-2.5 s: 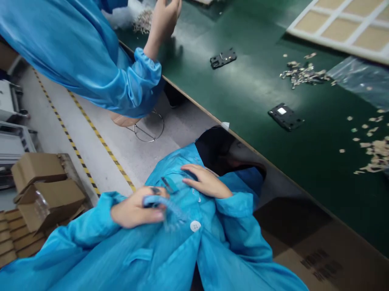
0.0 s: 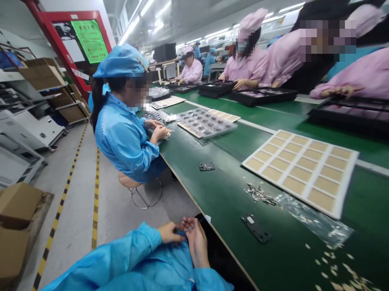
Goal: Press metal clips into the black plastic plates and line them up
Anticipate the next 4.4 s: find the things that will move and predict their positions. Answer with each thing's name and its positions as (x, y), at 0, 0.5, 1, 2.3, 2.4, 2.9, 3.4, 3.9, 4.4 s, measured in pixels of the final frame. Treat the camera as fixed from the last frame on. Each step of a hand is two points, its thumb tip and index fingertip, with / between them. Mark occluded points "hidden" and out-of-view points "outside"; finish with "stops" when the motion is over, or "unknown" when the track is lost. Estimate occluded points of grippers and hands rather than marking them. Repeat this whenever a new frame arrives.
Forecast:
right hand: (196, 217)/(190, 220) (199, 216)/(192, 221) (172, 254)/(165, 223) (187, 251)/(186, 251) (191, 248)/(190, 255) (200, 254)/(197, 261) (188, 258)/(181, 263) (173, 263)/(171, 274) (196, 260)/(192, 250)

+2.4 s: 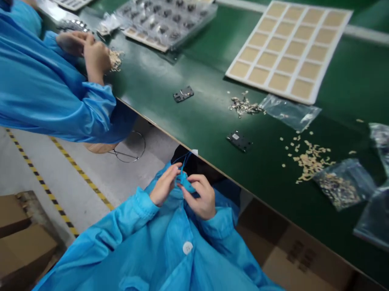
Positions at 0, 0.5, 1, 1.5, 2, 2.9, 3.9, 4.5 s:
left hand: (177, 168)/(180, 166) (191, 194)/(202, 184) (186, 180)/(191, 161) (198, 160)/(195, 160) (177, 131)/(185, 147) (223, 111)/(223, 125) (207, 115)/(206, 122) (229, 118)/(231, 114)
right hand: (182, 186)/(183, 190) (192, 186)/(190, 192) (182, 194)/(177, 199) (170, 202)/(171, 209) (190, 195)/(183, 188) (199, 172)/(196, 167) (187, 178)/(188, 168) (248, 188)/(238, 183)

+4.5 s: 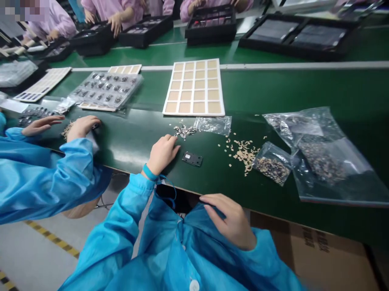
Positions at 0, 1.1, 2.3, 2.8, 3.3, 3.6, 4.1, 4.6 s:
small metal clip: hidden hidden hidden hidden (178, 124) (183, 128) (224, 137) (237, 138)
left hand: (178, 146)/(178, 143) (181, 141)/(179, 145) (176, 126)/(176, 129) (181, 128)/(177, 132) (179, 123)/(175, 127) (185, 127)/(182, 131) (220, 135)/(218, 136) (237, 138)/(237, 139)
right hand: (207, 203)/(199, 202) (210, 158)/(206, 161) (211, 158)/(206, 161) (199, 137)/(198, 126) (181, 126)/(176, 125) (187, 133)/(183, 127) (226, 136)/(220, 138) (239, 137)/(234, 144)

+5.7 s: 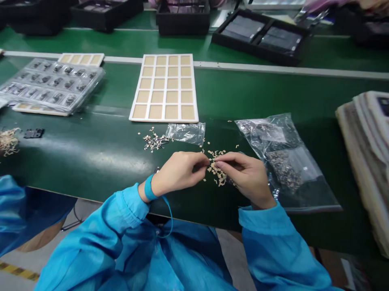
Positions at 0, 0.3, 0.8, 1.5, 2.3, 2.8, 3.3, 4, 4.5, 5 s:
black plastic plate with white label: (159, 171) (159, 171) (159, 171) (159, 171) (159, 171) (159, 174) (188, 159) (182, 161) stops
small metal clip: (211, 162) (212, 166) (214, 162) (214, 165) (164, 134) (166, 139) (180, 164) (185, 168) stops
left hand: (203, 168)/(207, 168) (212, 169)/(214, 171) (211, 166)/(216, 166) (211, 170)/(215, 169) (161, 134)/(163, 132) (163, 139)/(166, 140) (179, 165)/(177, 168) (185, 170)/(179, 173) (185, 166)/(183, 170) (187, 168)/(182, 171)
right hand: (215, 161)/(213, 162) (214, 162)/(208, 163) (217, 162)/(209, 165) (218, 163)/(209, 170) (217, 160)/(209, 158) (172, 176)/(169, 172) (191, 156)/(192, 147) (188, 160)/(184, 152) stops

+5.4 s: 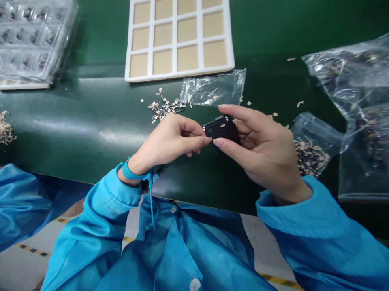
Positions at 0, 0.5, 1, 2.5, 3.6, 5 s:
black plastic plate with white label: (222, 133) (224, 131) (233, 130) (240, 140) (236, 141) (224, 127)
small metal clip: (212, 140) (214, 140) (214, 141) (231, 151) (227, 153) (213, 130)
left hand: (218, 143)/(205, 149) (216, 141)/(206, 149) (210, 127)/(220, 124) (215, 163)/(225, 152) (215, 164)/(221, 161) (222, 141)/(223, 122)
right hand: (212, 140)/(215, 111) (213, 135)/(217, 111) (221, 131)/(220, 104) (236, 167)/(218, 130) (233, 166)/(217, 130) (220, 130)/(222, 128)

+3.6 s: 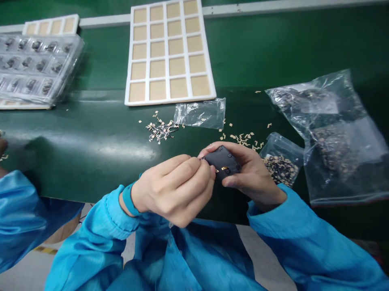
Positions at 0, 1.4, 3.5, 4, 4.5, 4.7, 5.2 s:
black plastic plate with white label: (221, 162) (211, 147) hidden (192, 180) (188, 180) stops
small metal clip: (216, 171) (204, 151) hidden hidden hidden hidden hidden
left hand: (208, 181)/(212, 178) (212, 160)/(211, 144) unknown
right hand: (221, 183)/(207, 152) (209, 151)/(211, 148) unknown

